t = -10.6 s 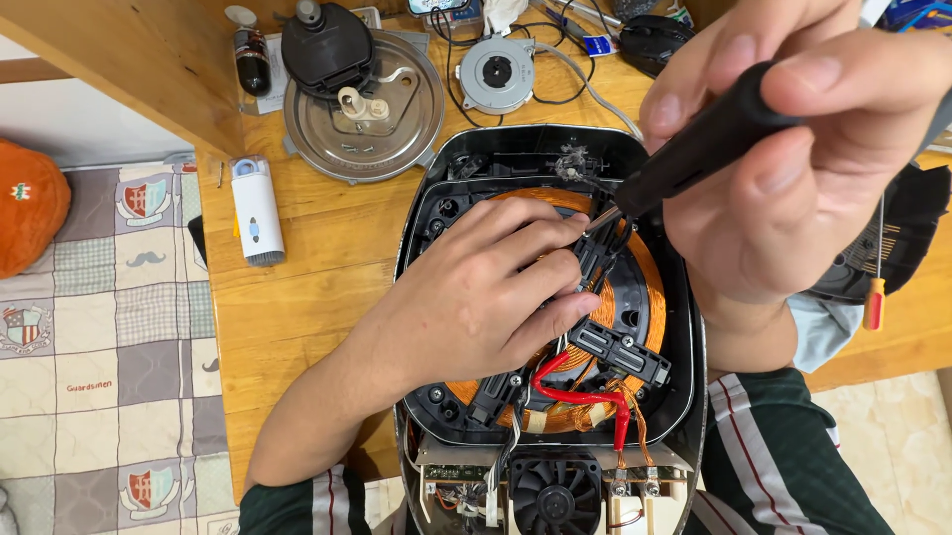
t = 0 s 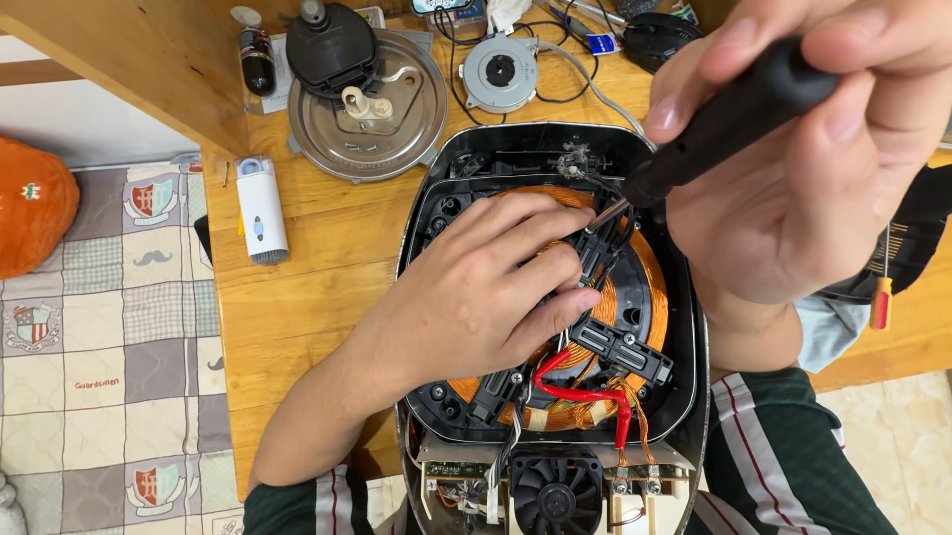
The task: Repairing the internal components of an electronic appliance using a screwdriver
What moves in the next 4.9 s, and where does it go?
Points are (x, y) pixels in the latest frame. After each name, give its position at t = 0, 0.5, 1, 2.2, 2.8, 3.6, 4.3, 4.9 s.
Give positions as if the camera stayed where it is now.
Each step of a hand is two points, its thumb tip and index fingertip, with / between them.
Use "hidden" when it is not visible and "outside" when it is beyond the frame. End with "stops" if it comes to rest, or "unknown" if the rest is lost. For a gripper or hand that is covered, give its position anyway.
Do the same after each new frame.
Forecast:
black-handled screwdriver: hidden hidden (714, 146) (710, 146) (706, 146) (706, 146) (702, 149) (697, 180)
left hand: (596, 296)/(556, 283) (598, 294)/(559, 281) (596, 297)/(559, 281) (597, 297)/(561, 283) (597, 296)/(560, 282) (597, 297)/(562, 282) (598, 297)/(562, 277) (626, 368)/(571, 354)

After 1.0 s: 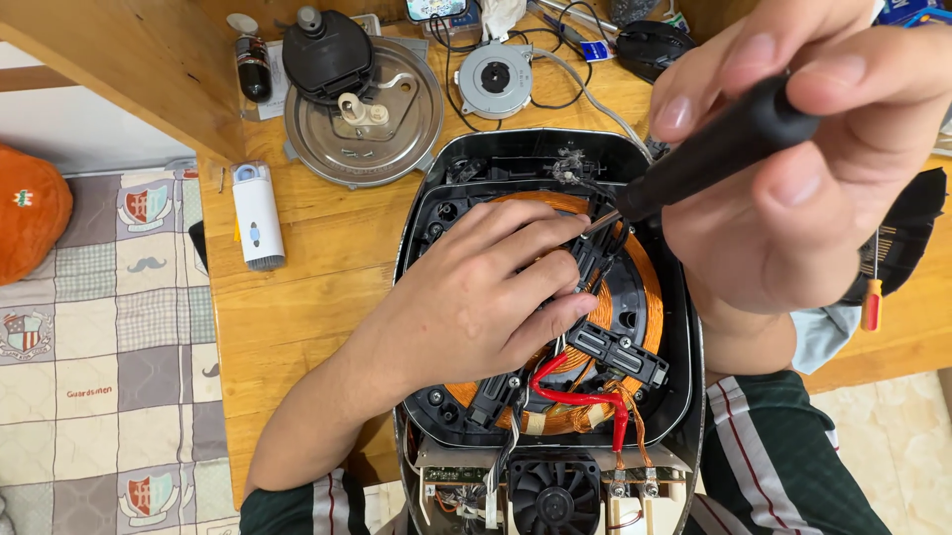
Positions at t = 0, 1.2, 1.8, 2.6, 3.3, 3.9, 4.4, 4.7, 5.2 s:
black-handled screwdriver: (708, 152) (705, 152) (700, 152) (701, 152) (696, 155) (692, 186) (706, 197) (692, 200) (712, 163)
left hand: (593, 300)/(557, 284) (594, 300)/(559, 286) (594, 299)/(558, 286) (594, 300)/(560, 285) (596, 300)/(560, 280) (623, 371)/(569, 357) (624, 368)/(571, 359) (618, 372)/(572, 363) (611, 314)/(572, 308)
right hand: (777, 160)/(822, 92) (785, 151)/(815, 90) (783, 162)/(818, 99) (776, 162)/(815, 97) (720, 181)/(763, 68) (605, 234)/(609, 165) (617, 235)/(619, 162) (614, 245)/(598, 167) (803, 189)/(686, 88)

